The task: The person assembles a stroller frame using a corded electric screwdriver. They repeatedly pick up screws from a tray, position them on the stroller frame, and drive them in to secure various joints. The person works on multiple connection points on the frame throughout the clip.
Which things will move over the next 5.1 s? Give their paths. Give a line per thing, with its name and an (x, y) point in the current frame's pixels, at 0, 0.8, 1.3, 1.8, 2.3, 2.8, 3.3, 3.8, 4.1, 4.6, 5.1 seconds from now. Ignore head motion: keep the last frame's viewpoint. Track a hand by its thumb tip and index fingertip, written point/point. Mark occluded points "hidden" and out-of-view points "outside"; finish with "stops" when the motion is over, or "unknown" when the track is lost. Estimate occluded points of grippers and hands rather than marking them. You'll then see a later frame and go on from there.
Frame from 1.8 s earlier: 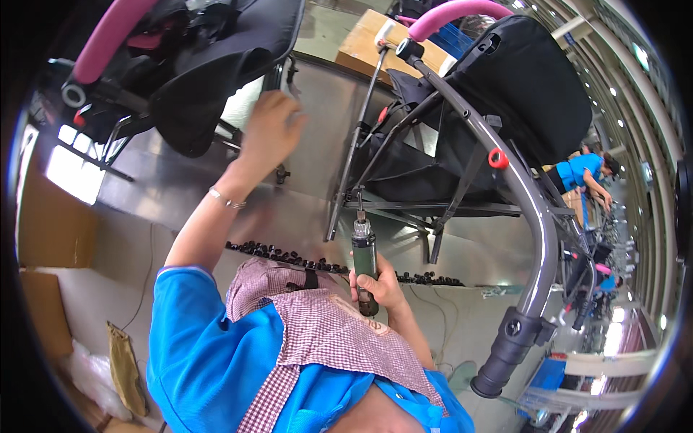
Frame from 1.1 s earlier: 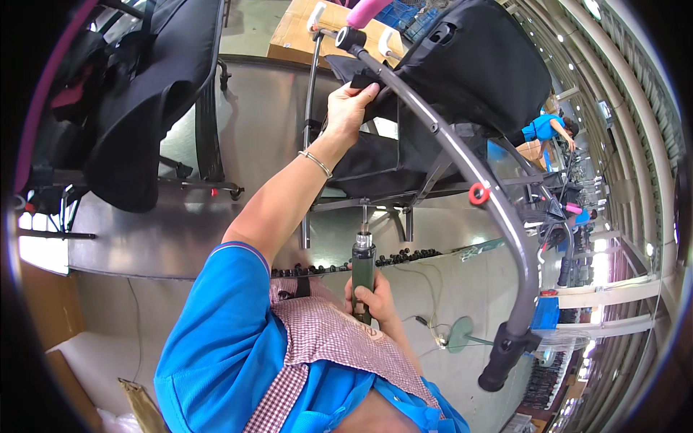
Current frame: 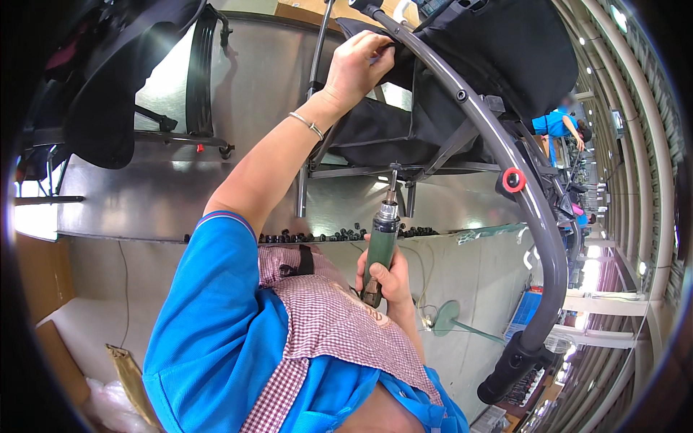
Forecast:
green corded electric screwdriver: (380, 251) (397, 178) (398, 160) (408, 161) (420, 157) (342, 232) (326, 259) (336, 261) (350, 257) (357, 266) (359, 263)
grey stroller frame with black fabric seat: (455, 103) (465, 109) (465, 111) (464, 113) (467, 92) (445, 117) (445, 117) (445, 117) (445, 117) (447, 116) (452, 115)
screw with black plastic cap: (395, 167) (407, 71) (403, 61) (408, 60) hidden hidden hidden hidden hidden hidden hidden
screw with black plastic cap: hidden hidden hidden hidden hidden (261, 234) (292, 178) (311, 176) (343, 171) (356, 179) (359, 178)
left hand: (392, 53)/(389, 44) (409, 70)/(409, 51) (398, 70)/(404, 46) (400, 60)/(405, 51) (407, 70)/(412, 60) (255, 232)/(258, 230) (289, 168)/(294, 175) (312, 166)/(314, 174) (348, 76)/(353, 66) (400, 95)/(379, 74) (382, 83)/(377, 72)
right hand: (374, 267)/(368, 237) (410, 198)/(380, 155) (411, 168)/(383, 139) (432, 159)/(383, 138) (475, 149)/(396, 123) (327, 256)/(335, 217) (309, 293)/(323, 235) (330, 290)/(323, 240) (337, 284)/(340, 248) (345, 289)/(348, 253) (346, 283)/(349, 252)

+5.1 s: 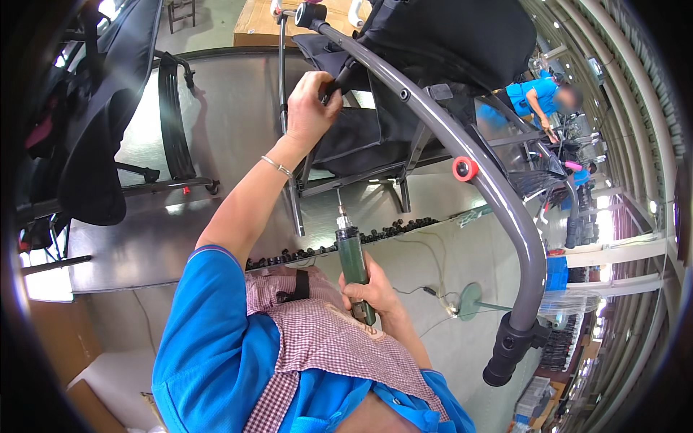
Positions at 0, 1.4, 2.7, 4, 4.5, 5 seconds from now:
green corded electric screwdriver: (354, 267) (356, 186) (305, 151) (358, 296) (356, 290) (390, 263)
grey stroller frame with black fabric seat: (417, 103) (419, 111) (357, 59) (328, 58) stops
screw with black plastic cap: (337, 186) (339, 100) hidden hidden hidden hidden
screw with black plastic cap: hidden hidden hidden (331, 235) (355, 220) (399, 200)
left hand: (338, 90)/(330, 80) (336, 100)/(332, 86) (275, 60)/(280, 52) (331, 237)/(332, 234) (351, 223)/(358, 218) (388, 203)/(399, 197)
right hand: (344, 290)/(344, 259) (355, 196)/(345, 180) (282, 145)/(292, 143) (348, 302)/(352, 284) (344, 304)/(354, 274) (380, 273)/(384, 251)

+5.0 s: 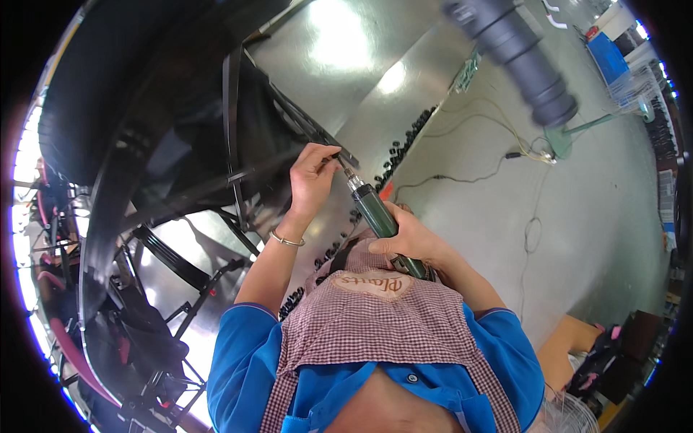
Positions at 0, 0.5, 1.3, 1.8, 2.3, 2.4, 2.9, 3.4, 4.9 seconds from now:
green corded electric screwdriver: (380, 221) (413, 151) (414, 146) (407, 150) (399, 141) (394, 146) (404, 140) (390, 120) (299, 93)
grey stroller frame with black fabric seat: (173, 135) (173, 135) (163, 125) (167, 115) (165, 110) (164, 121) (177, 111) (171, 116) (160, 94)
screw with black plastic cap: (337, 155) (365, 83) (360, 92) (352, 99) (346, 88) (337, 95) (325, 78) (310, 59) hidden
left hand: (336, 164)/(338, 150) (220, 42)/(223, 31) (212, 70)/(214, 60) (220, 61)/(213, 63) (212, 72)/(200, 70) (218, 68)/(207, 65) (250, 47)/(243, 47) (240, 49)/(234, 50) (224, 54)/(226, 55)
right hand: (368, 246)/(371, 210) (412, 171)/(397, 144) (416, 167)/(400, 145) (408, 170)/(392, 149) (395, 164)/(382, 149) (394, 165)/(382, 148) (404, 158)/(400, 143) (378, 132)/(376, 122) (259, 73)/(268, 89)

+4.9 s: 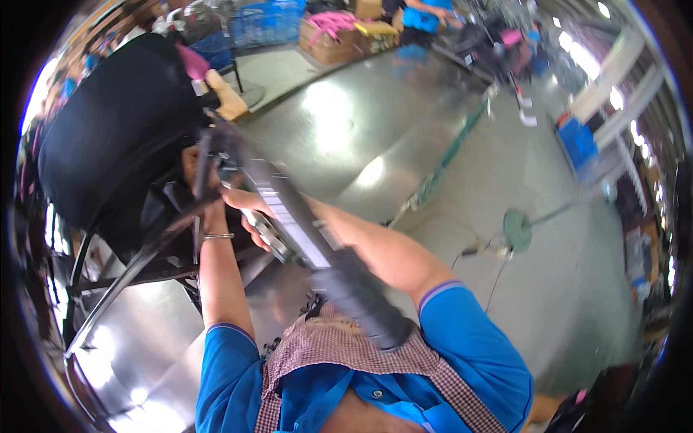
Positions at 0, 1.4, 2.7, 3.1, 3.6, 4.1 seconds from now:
green corded electric screwdriver: (260, 222) (385, 273) (377, 282) (377, 282) (380, 285) (365, 280)
grey stroller frame with black fabric seat: (146, 179) (216, 191) stops
screw with black plastic cap: hidden (336, 262) (329, 244) (332, 245) (336, 250) (306, 245)
left hand: (205, 146)/(207, 147) (333, 266)/(333, 263) (322, 241)/(328, 241) (330, 241)/(327, 246) (301, 293)/(303, 288) (302, 252)/(300, 246)
right hand: (229, 200)/(236, 210) (379, 289)/(374, 264) (375, 304)/(367, 269) (376, 306)/(368, 269) (380, 308)/(374, 273) (371, 305)/(356, 270)

